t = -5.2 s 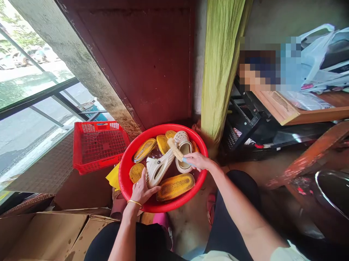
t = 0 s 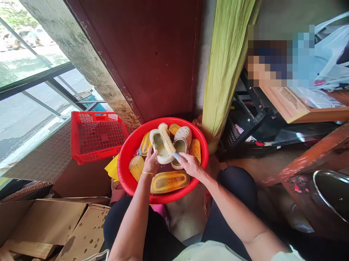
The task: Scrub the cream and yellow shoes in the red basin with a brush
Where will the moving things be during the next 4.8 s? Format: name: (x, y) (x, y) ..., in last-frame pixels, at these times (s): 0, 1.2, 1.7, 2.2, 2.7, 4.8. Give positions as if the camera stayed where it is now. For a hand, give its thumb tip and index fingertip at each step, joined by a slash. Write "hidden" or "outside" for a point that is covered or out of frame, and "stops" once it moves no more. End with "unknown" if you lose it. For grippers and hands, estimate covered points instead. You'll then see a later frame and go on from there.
scrub brush with blue handle: (170, 144) (172, 139) (173, 140) (166, 159) (162, 157) (160, 176)
yellow sandal with blue insole: (170, 181) (170, 181) (172, 180) (162, 173) (155, 168) (141, 165)
right hand: (178, 158)/(175, 156) (180, 154)/(177, 147) (179, 155)/(177, 149) (175, 172)/(171, 165) (170, 176)/(170, 163) (174, 185)/(166, 184)

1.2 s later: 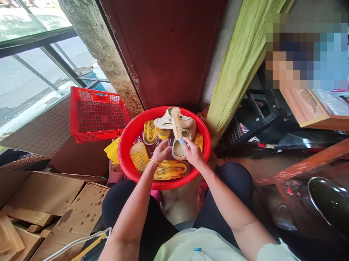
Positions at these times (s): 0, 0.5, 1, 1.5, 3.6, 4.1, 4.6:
scrub brush with blue handle: (178, 129) (177, 130) (168, 148) (164, 146) (162, 164) (164, 163) (165, 165)
yellow sandal with blue insole: (171, 170) (172, 169) (163, 161) (157, 155) (144, 151) (151, 157) (159, 162)
left hand: (173, 147)/(171, 138) (168, 181)/(169, 163) (160, 166)/(159, 155) (150, 153)/(146, 147) (137, 147)/(139, 143) unknown
right hand: (184, 144)/(181, 137) (182, 146)/(181, 139) (176, 162)/(172, 154) (170, 165)/(171, 152) (175, 173)/(167, 171) (172, 171)/(164, 170) (169, 170)/(165, 168)

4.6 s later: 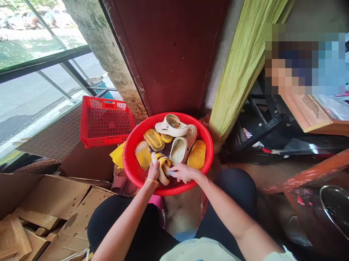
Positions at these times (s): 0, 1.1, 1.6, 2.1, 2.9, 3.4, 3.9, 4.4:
scrub brush with blue handle: (168, 170) (176, 172) (174, 158) (167, 150) (153, 161) (151, 166) (168, 149) (173, 140)
right hand: (171, 175)/(167, 173) (185, 178)/(184, 178) (190, 169)/(183, 162) (179, 163)/(175, 159) (173, 172)/(166, 165) (173, 173)/(167, 166) (178, 163)/(173, 158) (182, 155)/(178, 148)

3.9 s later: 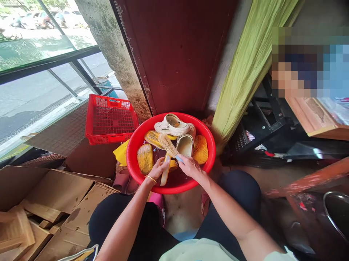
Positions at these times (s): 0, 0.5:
scrub brush with blue handle: (171, 149) (177, 140)
left hand: (171, 162)/(169, 157) (168, 169)/(169, 155)
right hand: (180, 163)/(175, 157) (184, 155)/(181, 148)

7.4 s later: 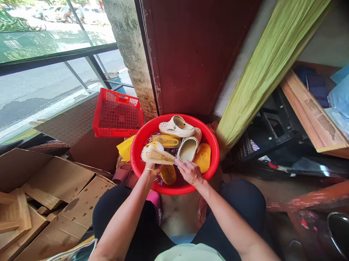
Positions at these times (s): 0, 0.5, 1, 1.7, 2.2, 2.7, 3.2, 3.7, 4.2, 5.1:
scrub brush with blue handle: (161, 157) (159, 161) (212, 128) (208, 129) (184, 136) (174, 151) (167, 155) (173, 151) (177, 147) (177, 144)
yellow sandal with blue insole: hidden hidden (175, 157) (191, 157) (191, 165) (193, 157) stops
yellow clog: (168, 173) (168, 173) (168, 173) (168, 173) (168, 173) (168, 159) (163, 160) (165, 162) (168, 159) (166, 158)
right hand: (179, 168)/(174, 160) (180, 168)/(174, 161) (209, 147)/(209, 141) (207, 147)/(204, 142) (189, 157)/(186, 151) (179, 161)/(176, 159) (178, 169)/(173, 164) (179, 166)/(175, 161) (182, 160)/(179, 155) (183, 159)/(180, 153)

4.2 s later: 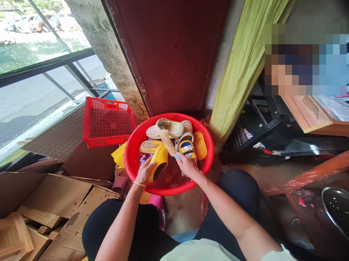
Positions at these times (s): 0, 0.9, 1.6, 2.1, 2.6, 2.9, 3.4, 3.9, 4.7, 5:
scrub brush with blue handle: (170, 146) (170, 143) (161, 155) (152, 157) (154, 158) (149, 164) (160, 153) (158, 166) (170, 158) (170, 159)
yellow clog: (158, 162) (155, 160) hidden hidden hidden (142, 154) (150, 156) (143, 151) (151, 151) (151, 146)
left hand: (157, 163)/(157, 157) (149, 157)/(157, 155) unknown
right hand: (177, 159)/(174, 155) (177, 159)/(175, 152) (171, 171)/(166, 162) (171, 170)/(167, 163) (172, 172)/(166, 165) (171, 175)/(166, 167) (169, 169)/(166, 160) (173, 182)/(167, 172) (178, 169)/(176, 166) (177, 170)/(175, 166)

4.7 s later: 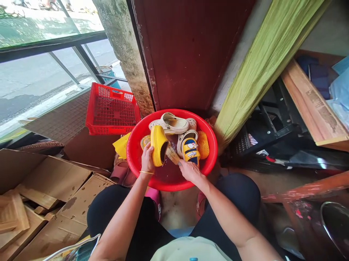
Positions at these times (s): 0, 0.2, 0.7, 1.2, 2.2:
scrub brush with blue handle: (172, 154) (172, 155) (172, 152) (169, 147) (168, 159)
left hand: (154, 147)/(152, 142) (161, 152)/(152, 142) (151, 146)/(151, 140) (148, 144)/(155, 141) unknown
right hand: (180, 166)/(178, 163) (179, 167)/(177, 163) (179, 164)/(176, 158) (178, 161)/(174, 154) (180, 169)/(174, 164)

